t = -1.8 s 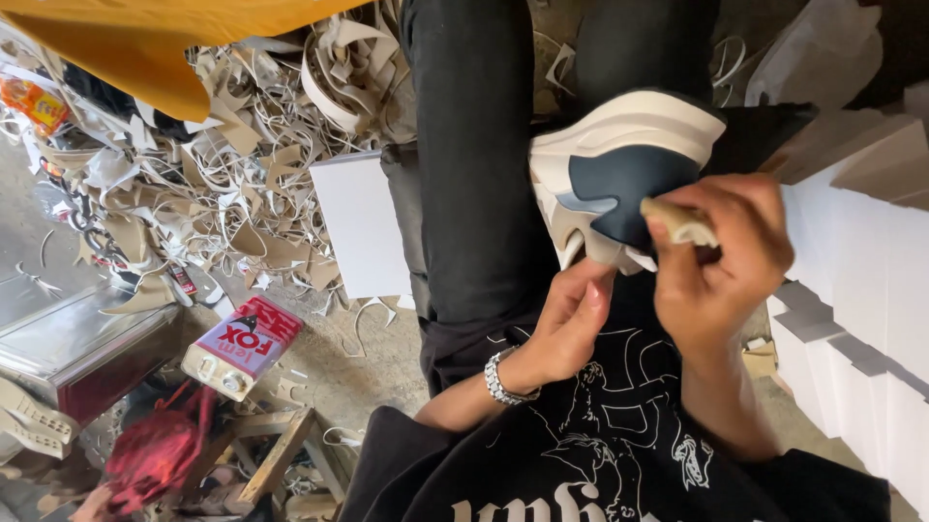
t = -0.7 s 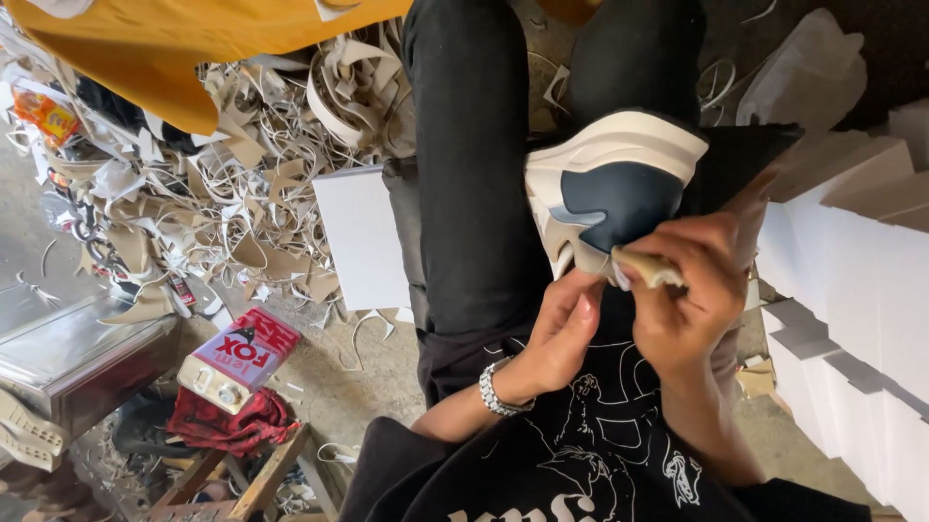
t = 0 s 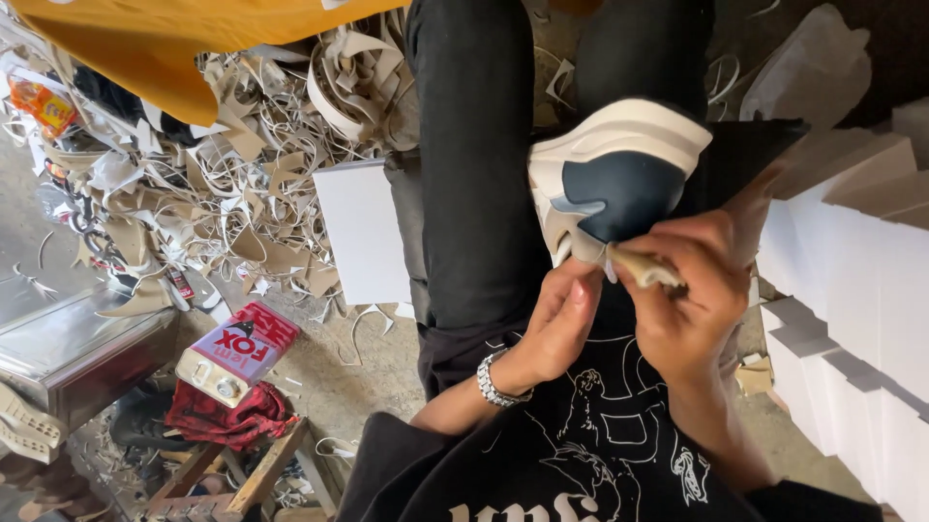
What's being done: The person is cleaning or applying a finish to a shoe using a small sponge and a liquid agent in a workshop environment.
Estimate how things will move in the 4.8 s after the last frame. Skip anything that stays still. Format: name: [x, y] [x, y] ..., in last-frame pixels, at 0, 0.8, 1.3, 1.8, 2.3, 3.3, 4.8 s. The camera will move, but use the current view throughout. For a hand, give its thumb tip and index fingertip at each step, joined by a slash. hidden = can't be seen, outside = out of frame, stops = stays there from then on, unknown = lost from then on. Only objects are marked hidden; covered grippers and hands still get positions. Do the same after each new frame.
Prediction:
small folded beige sponge: [643, 267] [634, 262] [614, 264] [616, 259] [612, 253] [621, 254] [672, 248]
left hand: [586, 285]/[636, 252] [594, 267]/[623, 250] [585, 266]/[598, 286] [589, 264]/[606, 284] [582, 260]/[593, 282] [585, 258]/[612, 268] [578, 253]/[565, 296]
right hand: [644, 231]/[636, 233] [623, 247]/[631, 235] [621, 244]/[611, 232] [620, 238]/[613, 229] [612, 231]/[611, 226] [593, 236]/[613, 229] [650, 244]/[660, 233]

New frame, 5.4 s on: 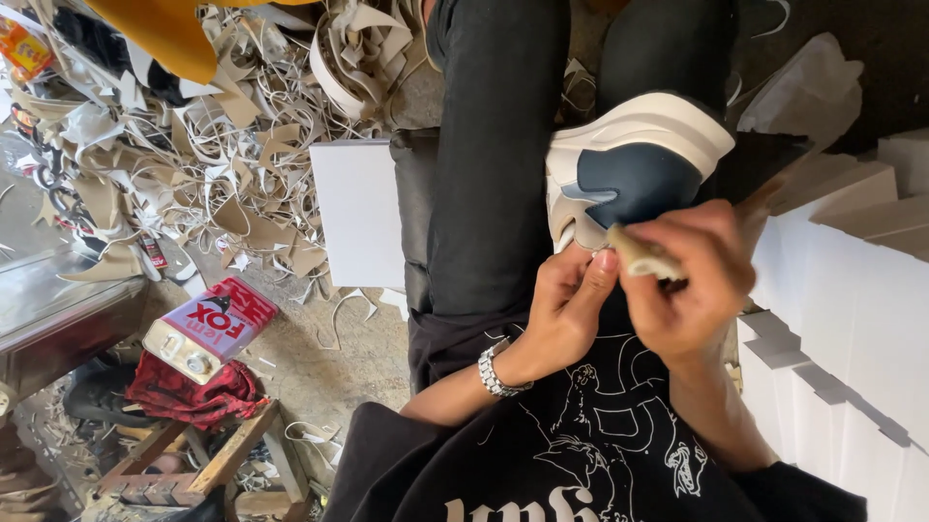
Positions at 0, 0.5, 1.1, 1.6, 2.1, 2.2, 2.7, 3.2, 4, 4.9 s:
white, tan and navy sneaker: [631, 171] [636, 173] [637, 174] [639, 177] [637, 178] [635, 179] [633, 183] [635, 205] [667, 179] [582, 192]
small folded beige sponge: [643, 257] [686, 233] [666, 258] [677, 264] [680, 266] [680, 243] [653, 263] [737, 195] [723, 320] [605, 250]
left hand: [606, 258]/[610, 286] [621, 264]/[619, 293] [619, 268]/[633, 284] [621, 276]/[633, 294] [617, 280]/[611, 304] [617, 277]/[615, 301] [614, 288]/[623, 289] [659, 316]/[668, 298] [695, 308]/[660, 310] [596, 302]/[545, 284]
right hand: [638, 225]/[651, 217] [664, 210]/[673, 217] [644, 225]/[662, 225] [653, 229]/[674, 232] [658, 229]/[683, 231] [650, 225]/[672, 226] [633, 242]/[649, 233] [699, 181]/[708, 174] [711, 294]/[731, 285] [611, 245]/[600, 235]

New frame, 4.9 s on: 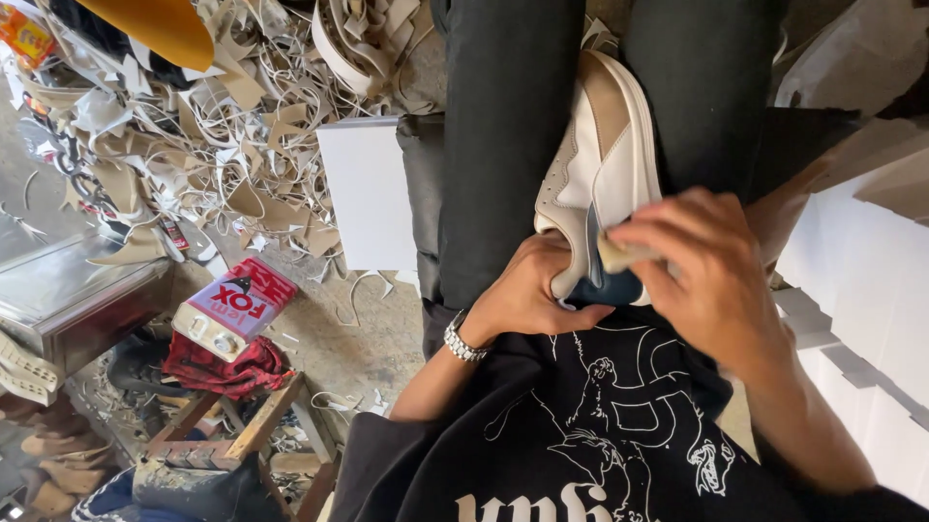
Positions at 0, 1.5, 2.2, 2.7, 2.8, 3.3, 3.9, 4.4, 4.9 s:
white, tan and navy sneaker: [598, 188] [608, 231] [606, 227] [607, 228] [614, 223] [624, 224] [607, 215] [626, 219] [637, 240]
small folded beige sponge: [621, 252] [604, 379] [661, 221] [672, 246] [665, 245] [636, 281] [629, 287] [715, 329] [643, 272]
left hand: [610, 305]/[556, 287] [579, 366]/[592, 282] [566, 294]/[574, 294] [547, 322]/[544, 279] [560, 326]/[565, 286] [582, 256]/[622, 240] [544, 282]/[612, 246] [526, 249]/[589, 233] [539, 246]/[610, 247]
right hand: [627, 246]/[616, 236] [611, 374]/[596, 362] [634, 222]/[644, 209] [651, 244]/[656, 230] [646, 246]/[652, 230] [622, 273]/[636, 277] [617, 273]/[630, 284] [677, 326]/[679, 319] [622, 259]/[635, 256]

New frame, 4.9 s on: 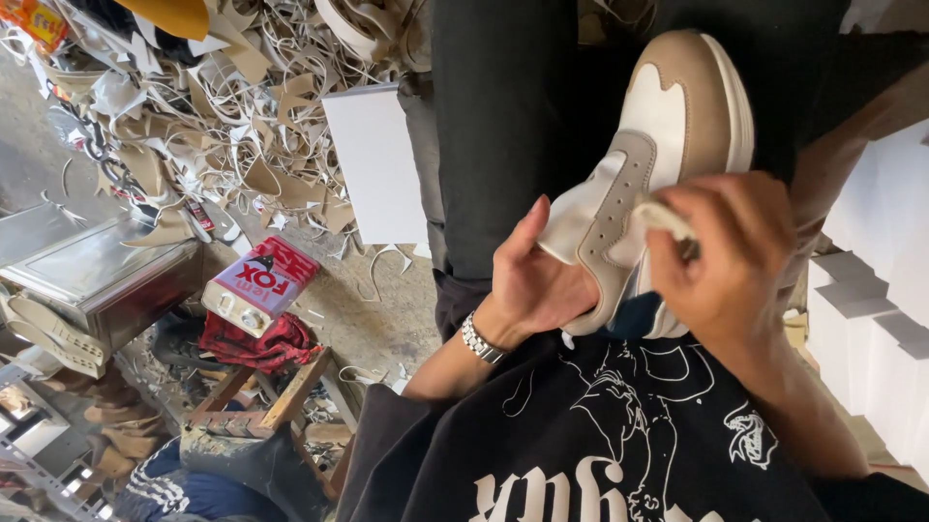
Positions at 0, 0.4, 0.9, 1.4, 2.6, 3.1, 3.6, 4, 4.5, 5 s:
white, tan and navy sneaker: [658, 186] [652, 179] [648, 181] [649, 186] [648, 189] [634, 187] [635, 196] [633, 170] [627, 158] [623, 158]
small folded beige sponge: [663, 222] [632, 242] [660, 260] [635, 265] [692, 205] [636, 199] [704, 303] [672, 228] [681, 148] [625, 270]
left hand: [547, 200]/[626, 196] [591, 258]/[618, 238] [596, 244]/[631, 225] [604, 239]/[628, 244] [587, 237]/[627, 222] [579, 213]/[617, 214] [582, 236]/[614, 223] [598, 217]/[625, 189] [583, 220]/[612, 199] [537, 187]/[600, 175]
right hand: [639, 208]/[654, 205] [628, 215]/[640, 223] [635, 248]/[647, 246] [616, 239]/[628, 244] [660, 210]/[676, 200] [621, 201]/[628, 205] [696, 294]/[689, 281] [679, 221]/[673, 204] [696, 135]/[677, 129] [626, 257]/[622, 250]

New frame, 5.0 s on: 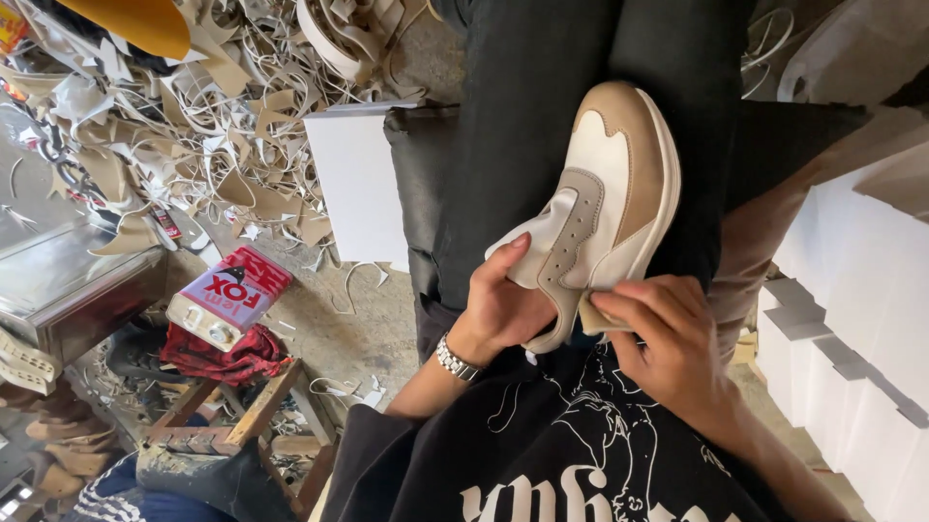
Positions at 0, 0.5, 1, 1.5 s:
small folded beige sponge: [602, 315] [581, 304] [629, 208] [596, 223]
left hand: [524, 235]/[581, 228] [486, 217]/[593, 224] [502, 219]/[600, 216] [489, 211]/[584, 216]
right hand: [603, 303]/[600, 296] [584, 281]/[576, 275] [612, 221]/[623, 206] [607, 209]/[600, 206]

